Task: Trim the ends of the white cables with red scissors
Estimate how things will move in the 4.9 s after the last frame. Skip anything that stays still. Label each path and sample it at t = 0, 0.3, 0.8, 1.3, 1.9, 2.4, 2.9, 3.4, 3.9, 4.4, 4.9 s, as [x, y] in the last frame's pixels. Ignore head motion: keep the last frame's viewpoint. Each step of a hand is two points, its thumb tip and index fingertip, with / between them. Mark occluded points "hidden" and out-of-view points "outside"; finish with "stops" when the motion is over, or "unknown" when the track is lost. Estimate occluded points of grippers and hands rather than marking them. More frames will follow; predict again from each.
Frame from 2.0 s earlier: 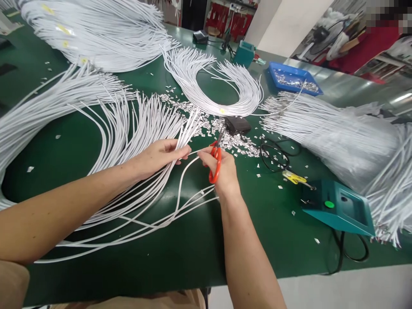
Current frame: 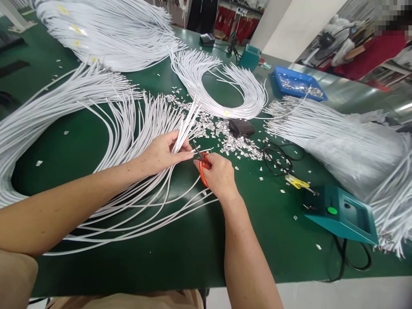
red-handled scissors: [203, 164] [203, 165] [216, 158] [214, 160] [212, 159] [215, 157] [208, 161] [249, 159] [215, 158] [215, 157] [203, 165]
left hand: [193, 154]/[188, 149] [192, 152]/[189, 149] [195, 158]/[189, 153] [193, 150]/[189, 148] [190, 153]/[188, 151] [196, 156]/[188, 154] [193, 150]/[198, 141] [197, 153]/[197, 158] [196, 149]/[192, 147] [197, 159]/[187, 149] [194, 155]/[187, 148]
right hand: [196, 161]/[202, 168] [194, 162]/[202, 171] [199, 152]/[198, 154] [198, 152]/[201, 159] [198, 152]/[200, 159] [203, 148]/[202, 156] [198, 152]/[195, 153] [235, 142]/[233, 154] [200, 149]/[198, 157] [199, 148]/[198, 155] [194, 161]/[199, 167]

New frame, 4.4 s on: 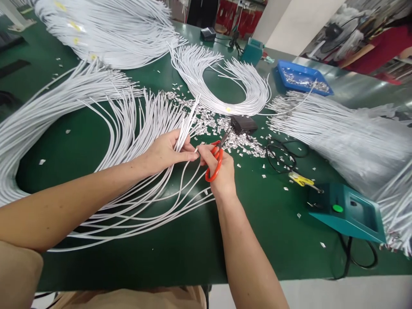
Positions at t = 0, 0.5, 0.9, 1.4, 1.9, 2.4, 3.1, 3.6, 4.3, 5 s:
red-handled scissors: [217, 154] [205, 163] [203, 162] [217, 156] [217, 155] [232, 153] [213, 157] [213, 157] [208, 162] [203, 162]
left hand: [198, 157]/[188, 147] [196, 153]/[188, 145] [196, 153]/[189, 147] [196, 152]/[189, 147] [197, 155]/[191, 150] [201, 155]/[197, 155] [196, 150]/[188, 144] [198, 160]/[190, 150] stops
right hand: [201, 145]/[199, 152] [195, 159]/[200, 165] [194, 159]/[203, 168] [201, 152]/[201, 153] [200, 152]/[201, 154] [219, 142]/[216, 145] [197, 149]/[196, 153] [197, 149]/[198, 156] [202, 159]/[200, 161] [198, 160]/[206, 169]

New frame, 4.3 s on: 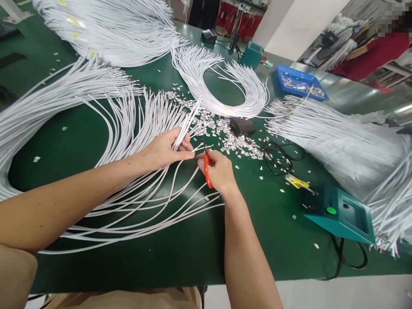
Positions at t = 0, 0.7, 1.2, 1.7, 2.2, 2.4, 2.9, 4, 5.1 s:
red-handled scissors: [207, 163] [201, 162] [216, 156] [214, 157] [229, 155] [218, 156] [223, 154] [200, 163] [215, 157]
handful of white cables: [161, 175] [161, 174] [162, 176] [164, 177] [168, 180] [169, 180] [161, 175] [161, 175] [165, 178]
left hand: [196, 156]/[189, 145] [194, 152]/[189, 148] [196, 158]/[187, 148] [197, 155]/[193, 150] [200, 155]/[199, 159] [199, 159]/[198, 157] [195, 147]/[184, 142] [195, 153]/[188, 147] [196, 156]/[189, 151]
right hand: [201, 160]/[199, 162] [197, 161]/[205, 170] [200, 148]/[198, 150] [199, 152]/[198, 154] [216, 143]/[214, 143] [206, 147]/[203, 150] [205, 147]/[203, 151] [195, 159]/[200, 168] [199, 151]/[200, 157]

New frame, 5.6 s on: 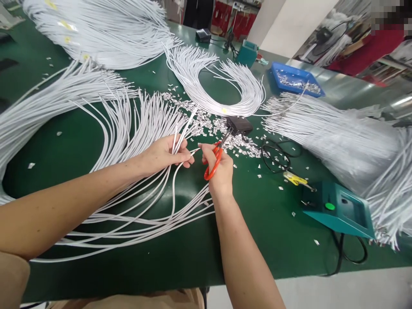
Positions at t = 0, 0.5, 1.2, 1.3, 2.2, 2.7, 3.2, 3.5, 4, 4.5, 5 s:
red-handled scissors: [217, 155] [200, 161] [200, 160] [201, 160] [205, 159] [213, 157] [201, 162] [200, 162] [207, 162] [212, 156] [217, 156]
handful of white cables: [161, 178] [160, 178] [155, 175] [156, 175] [165, 195] [159, 183] [156, 182] [157, 182] stops
left hand: [194, 156]/[183, 151] [191, 152]/[195, 143] [190, 150]/[192, 140] [190, 150]/[192, 139] [198, 173]/[197, 169] [196, 157]/[184, 152] [191, 152]/[186, 148] [191, 154]/[186, 150] [190, 152]/[183, 149] [193, 158]/[185, 152] [194, 155]/[182, 149]
right hand: [202, 146]/[199, 147] [196, 157]/[198, 164] [199, 158]/[203, 166] [199, 157]/[204, 167] [197, 149]/[198, 154] [197, 148]/[195, 153] [196, 159]/[200, 167] [197, 160]/[201, 166] [197, 158]/[199, 163] [196, 150]/[195, 152] [202, 146]/[200, 149]

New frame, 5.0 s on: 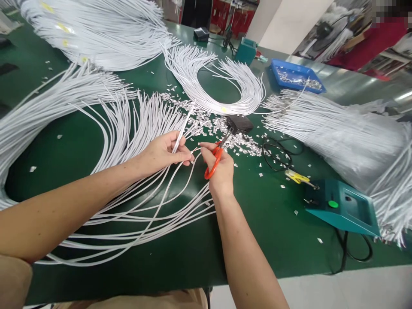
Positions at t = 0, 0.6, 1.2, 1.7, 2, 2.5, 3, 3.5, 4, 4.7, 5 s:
red-handled scissors: [216, 155] [228, 155] [210, 157] [212, 157] [209, 158] [199, 163] [198, 162] [214, 156] [212, 157] [222, 154] [208, 158]
handful of white cables: [160, 182] [168, 187] [158, 182] [161, 189] [161, 188] [158, 184] [159, 183] [160, 186] [164, 188] [169, 198] [163, 203]
left hand: [193, 156]/[181, 149] [195, 161]/[197, 158] [193, 159]/[185, 151] [194, 167]/[186, 154] [195, 163]/[185, 152] [190, 155]/[183, 147] [191, 154]/[182, 148] [192, 157]/[182, 150] [193, 156]/[182, 153] [198, 160]/[202, 164] [192, 146]/[192, 145]
right hand: [201, 146]/[200, 149] [214, 142]/[210, 145] [195, 147]/[193, 147] [197, 147]/[195, 154] [194, 151]/[194, 155] [194, 159]/[200, 168] [194, 159]/[198, 167] [197, 148]/[196, 149] [197, 150]/[195, 155] [207, 143]/[205, 147] [193, 149]/[190, 151]

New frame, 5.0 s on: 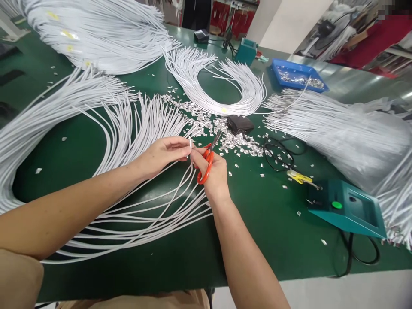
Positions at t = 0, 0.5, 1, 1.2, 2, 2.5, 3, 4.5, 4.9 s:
red-handled scissors: [209, 159] [217, 157] [202, 162] [200, 163] [201, 163] [213, 157] [212, 159] [252, 167] [253, 168]
handful of white cables: [164, 204] [166, 209] [164, 207] [163, 208] [165, 210] [165, 211] [162, 212] [151, 221] [155, 217]
left hand: [192, 147]/[193, 146] [198, 158]/[196, 161] [193, 153]/[191, 149] [193, 154]/[192, 151] [191, 154]/[192, 152] [193, 158]/[192, 154] [194, 158]/[197, 147] [205, 209]/[208, 199] [210, 157]/[205, 156]
right hand: [194, 150]/[191, 152] [198, 148]/[197, 157] [195, 157]/[198, 162] [195, 159]/[200, 168] [198, 161]/[202, 168] [195, 151]/[195, 151] [195, 152]/[195, 155] [247, 153]/[239, 159] [250, 155]/[240, 160]

